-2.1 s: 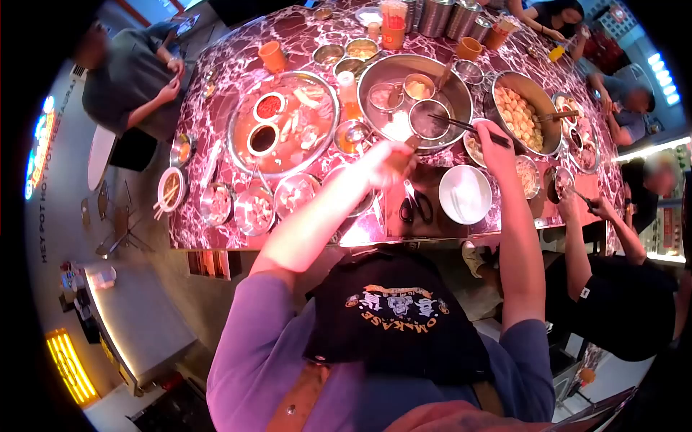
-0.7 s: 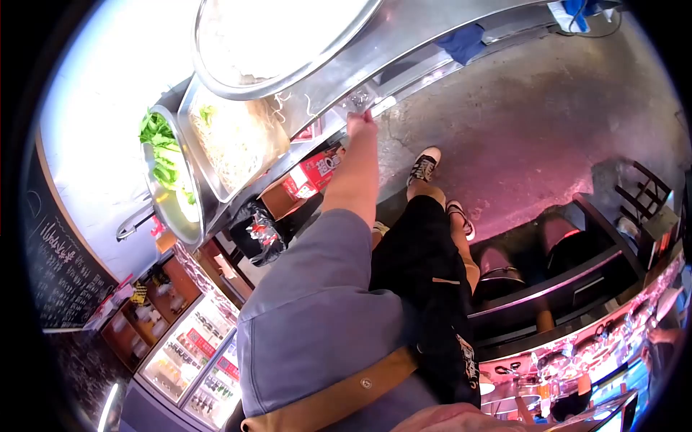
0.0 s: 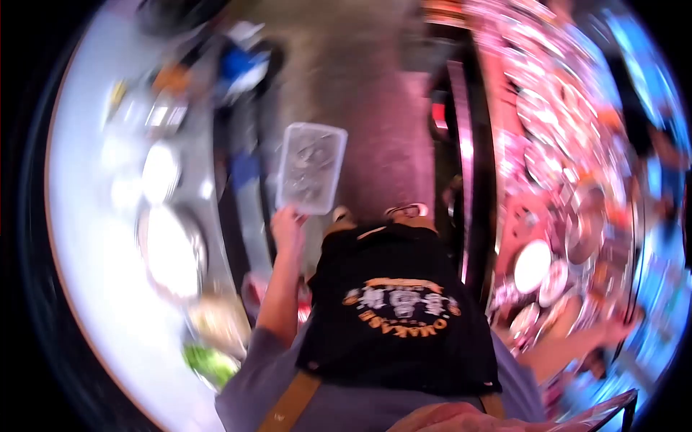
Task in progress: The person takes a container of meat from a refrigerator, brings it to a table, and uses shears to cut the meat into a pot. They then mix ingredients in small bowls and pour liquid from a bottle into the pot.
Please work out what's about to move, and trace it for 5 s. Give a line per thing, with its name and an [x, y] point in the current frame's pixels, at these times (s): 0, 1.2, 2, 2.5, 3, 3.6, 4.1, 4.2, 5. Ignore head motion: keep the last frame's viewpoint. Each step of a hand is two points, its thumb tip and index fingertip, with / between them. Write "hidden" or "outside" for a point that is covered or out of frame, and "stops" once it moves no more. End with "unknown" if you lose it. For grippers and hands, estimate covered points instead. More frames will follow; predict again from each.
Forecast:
long black chopsticks: hidden [563, 308] [583, 294] [579, 311] [567, 298] [599, 304] [584, 312] [584, 313] [591, 301]
clear plastic container: [311, 167] [635, 254] [624, 272] [634, 271] [633, 272] [631, 268] [635, 270] stops
left hand: [291, 207]/[293, 205] [561, 207]/[562, 209] [561, 221]/[559, 223] [564, 224]/[562, 226] [565, 224]/[564, 227] [560, 224]/[559, 227] [562, 226]/[562, 227] stops
right hand: [632, 316]/[634, 310] [568, 349]/[566, 339] [590, 307]/[587, 301] [584, 331]/[584, 323] [563, 338]/[565, 330] [599, 331]/[597, 325] [591, 333]/[587, 325] stops

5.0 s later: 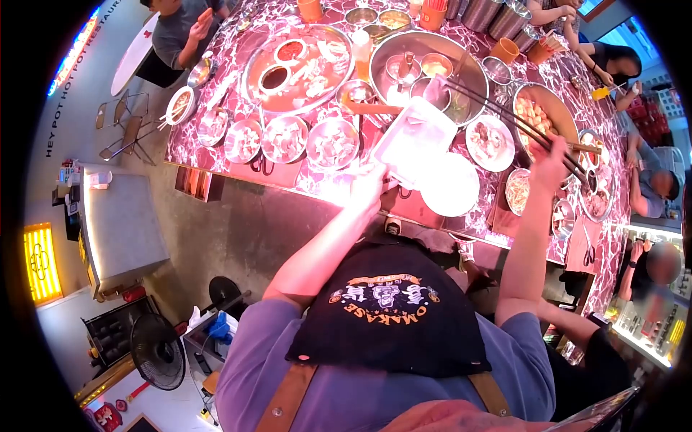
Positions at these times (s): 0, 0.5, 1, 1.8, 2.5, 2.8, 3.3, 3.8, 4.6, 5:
long black chopsticks: [517, 121] [501, 144] [516, 107] hidden hidden hidden hidden hidden hidden hidden
clear plastic container: [415, 141] [418, 143] [399, 169] [303, 387] [324, 380] [303, 383] hidden hidden hidden hidden
tan doorway curtain panel: hidden hidden hidden hidden hidden [133, 365] [133, 365] [136, 404] [150, 367] hidden
tan doorway curtain panel: hidden hidden hidden hidden hidden hidden [126, 349] [126, 349] [119, 369] [121, 384]
left hand: [387, 166]/[388, 167] [386, 169]/[389, 168] [365, 202]/[369, 199] [341, 354]/[339, 349] [348, 364]/[352, 371] [269, 303]/[272, 304] [145, 284]/[150, 287] [140, 372]/[147, 381] [153, 333]/[154, 330] [159, 327]/[159, 324]
right hand: [561, 139]/[550, 136] [539, 144]/[527, 145] [544, 109]/[535, 108] [495, 126]/[488, 114] [314, 270]/[320, 261] [202, 234]/[206, 228] [142, 233]/[144, 230] [118, 312]/[120, 314] [128, 368]/[125, 372] [125, 382]/[130, 384]

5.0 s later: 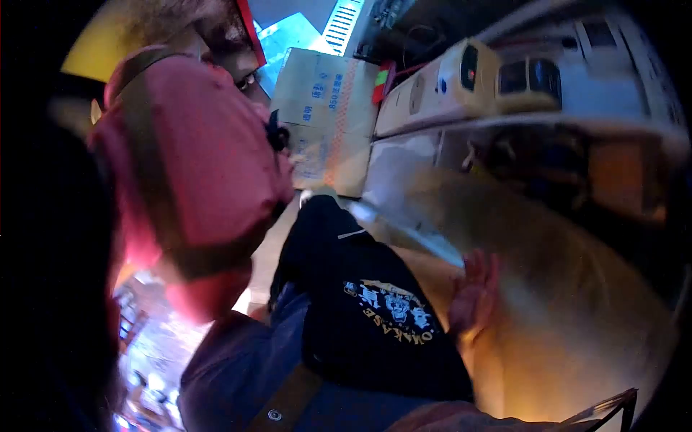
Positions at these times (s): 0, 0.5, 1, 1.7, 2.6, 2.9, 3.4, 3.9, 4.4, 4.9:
tan doorway curtain panel: [541, 292] hidden hidden hidden hidden hidden hidden hidden hidden [302, 67]
left hand: [231, 265]/[229, 267] [288, 61]/[284, 66] outside unknown
right hand: [482, 292]/[495, 256] [485, 71]/[495, 76] outside outside outside outside [147, 4]/[147, 7] outside unknown

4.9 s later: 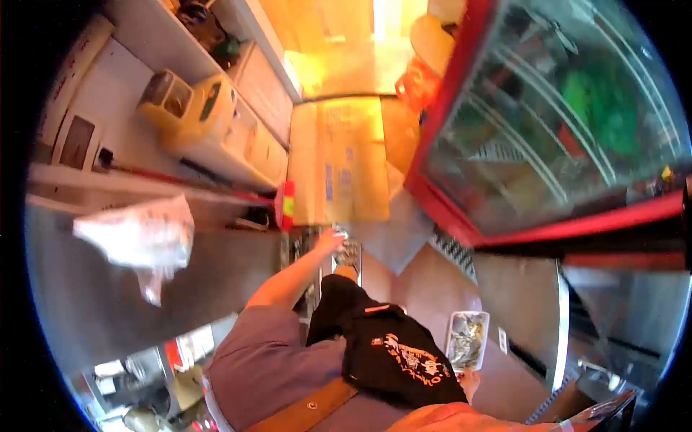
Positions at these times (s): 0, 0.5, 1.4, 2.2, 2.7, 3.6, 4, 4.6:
white plastic container of raw shrimp-like meat: [467, 340] [357, 37] outside outside outside outside [568, 1] [603, 44]
tan doorway curtain panel: [330, 38] outside outside hidden hidden hidden hidden hidden
left hand: [345, 237]/[336, 225] outside outside outside outside outside [556, 6]/[559, 9] [591, 43]/[592, 46]
right hand: [466, 368]/[465, 366] [377, 70]/[374, 73] [369, 17]/[366, 19] outside outside outside [571, 17]/[567, 16] [614, 68]/[615, 69]

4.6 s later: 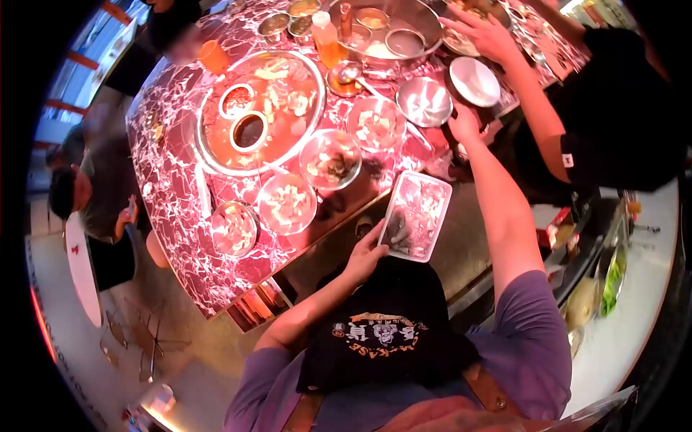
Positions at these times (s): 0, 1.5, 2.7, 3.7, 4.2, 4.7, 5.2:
white plastic container of raw shrimp-like meat: [415, 216] [428, 96] [414, 80] [413, 75] [416, 83] [419, 79] [417, 77]
black-handled kitchen shears: [460, 149] [472, 92] [435, 25] [460, 55] [422, 37] [451, 62] [481, 59]
left hand: [386, 251]/[385, 221] [414, 130]/[404, 110] [404, 110]/[395, 94] [402, 107]/[387, 91] [404, 117]/[391, 98] [407, 112]/[393, 95] [406, 110]/[393, 92]
right hand: [448, 116]/[451, 106] [494, 113]/[486, 95] [446, 37]/[447, 28] [487, 87]/[477, 63] [426, 36]/[434, 37] [474, 78]/[463, 65] [496, 76]/[483, 59]

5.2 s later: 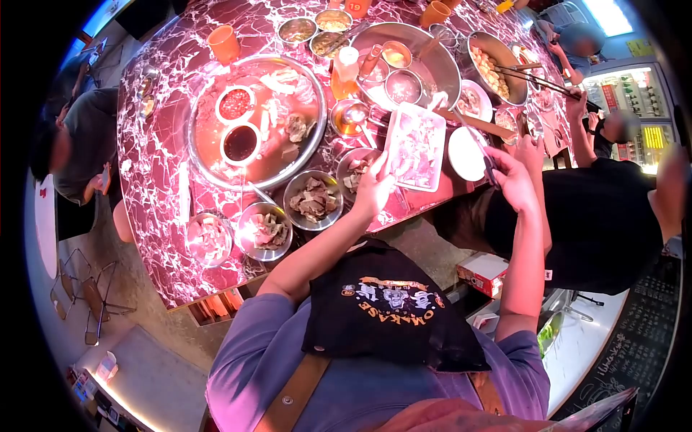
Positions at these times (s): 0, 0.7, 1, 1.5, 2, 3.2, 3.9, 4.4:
white plastic container of raw shrimp-like meat: [415, 147] [412, 152] [414, 154] [414, 166] [386, 264] [417, 338] [430, 341] [427, 341]
black-handled kitchen shears: [482, 154] [474, 131] [454, 160] [449, 131] [455, 209] hidden hidden hidden
left hand: [393, 178]/[387, 153] [391, 186]/[387, 161] [393, 185]/[384, 162] [402, 202]/[387, 177] [393, 302]/[375, 289] [433, 328]/[426, 325] [436, 330]/[427, 325] [432, 338]/[428, 332]
right hand: [489, 173]/[484, 152] [478, 149]/[476, 131] [467, 179]/[462, 161] [447, 136]/[444, 130] [455, 217]/[454, 204] [432, 120]/[439, 115] [422, 210]/[420, 206] [418, 254]/[416, 250]

